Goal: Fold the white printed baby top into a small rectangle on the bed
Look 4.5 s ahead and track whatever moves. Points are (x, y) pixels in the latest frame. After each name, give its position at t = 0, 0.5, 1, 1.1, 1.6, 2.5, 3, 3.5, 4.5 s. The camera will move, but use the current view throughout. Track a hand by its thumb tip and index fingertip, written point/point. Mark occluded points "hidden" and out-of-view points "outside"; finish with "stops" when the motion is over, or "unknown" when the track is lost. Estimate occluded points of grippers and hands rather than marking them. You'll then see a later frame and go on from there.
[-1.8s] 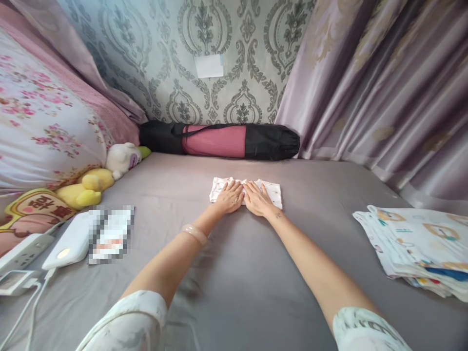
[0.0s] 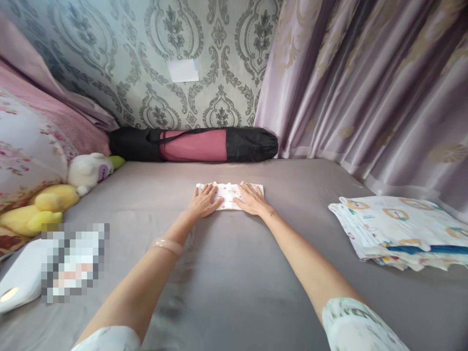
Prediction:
left hand: (222, 198)/(217, 186) (214, 197)/(209, 188) (212, 196)/(208, 188) (212, 197)/(208, 188) (214, 198)/(209, 188) (214, 197)/(214, 187) (201, 190)/(203, 182) (189, 186)/(192, 181) (177, 186)/(184, 181)
right hand: (235, 198)/(239, 185) (242, 196)/(248, 186) (246, 195)/(251, 186) (246, 195)/(251, 186) unknown

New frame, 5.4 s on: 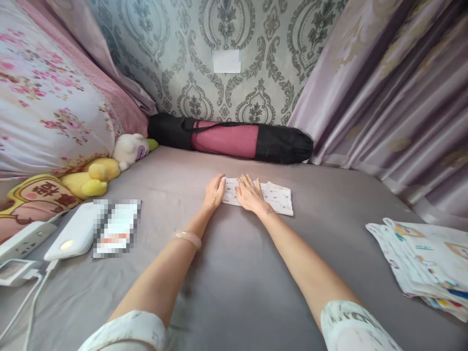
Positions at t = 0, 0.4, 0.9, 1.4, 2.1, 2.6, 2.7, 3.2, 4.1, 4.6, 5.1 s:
white printed baby top: (257, 196) (257, 196) (257, 196) (257, 196) (257, 196) (257, 196) (257, 196) (256, 195) (258, 193) (266, 197) (260, 223)
left hand: (223, 180)/(226, 175) (235, 191)/(236, 184) (237, 192)/(236, 185) (237, 194)/(237, 186) (239, 194)/(239, 186) (235, 186)/(236, 187) (233, 183)/(235, 185) (232, 184)/(234, 178) (231, 176)/(233, 173) (232, 183)/(235, 181) (219, 224)/(232, 222)
right hand: (236, 187)/(236, 178) (239, 192)/(238, 183) (250, 193)/(252, 184) (261, 193)/(263, 184) (271, 196)/(274, 187) (274, 192)/(270, 188) (276, 191)/(270, 189) (277, 192)/(277, 185) (283, 188)/(283, 184) (298, 197)/(292, 193) (302, 235)/(286, 230)

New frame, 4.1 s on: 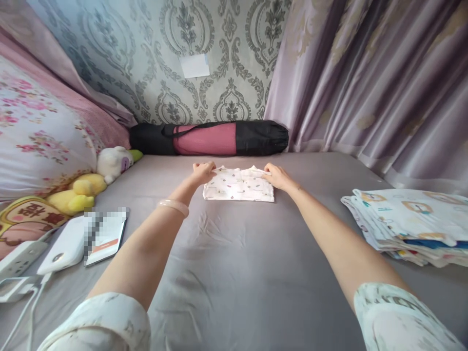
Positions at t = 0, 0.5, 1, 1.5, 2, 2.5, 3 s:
white printed baby top: (239, 184) (241, 185) (240, 210) stops
left hand: (214, 173)/(216, 170) (210, 178)/(214, 176) (203, 218)/(217, 215) (229, 207)/(232, 200) (242, 220)/(236, 198) (234, 207)/(235, 196) (236, 207)/(234, 195)
right hand: (263, 176)/(263, 173) (273, 182)/(268, 180) (280, 216)/(266, 213) (252, 204)/(245, 196) (242, 211)/(241, 197) (239, 207)/(236, 195) (241, 207)/(239, 194)

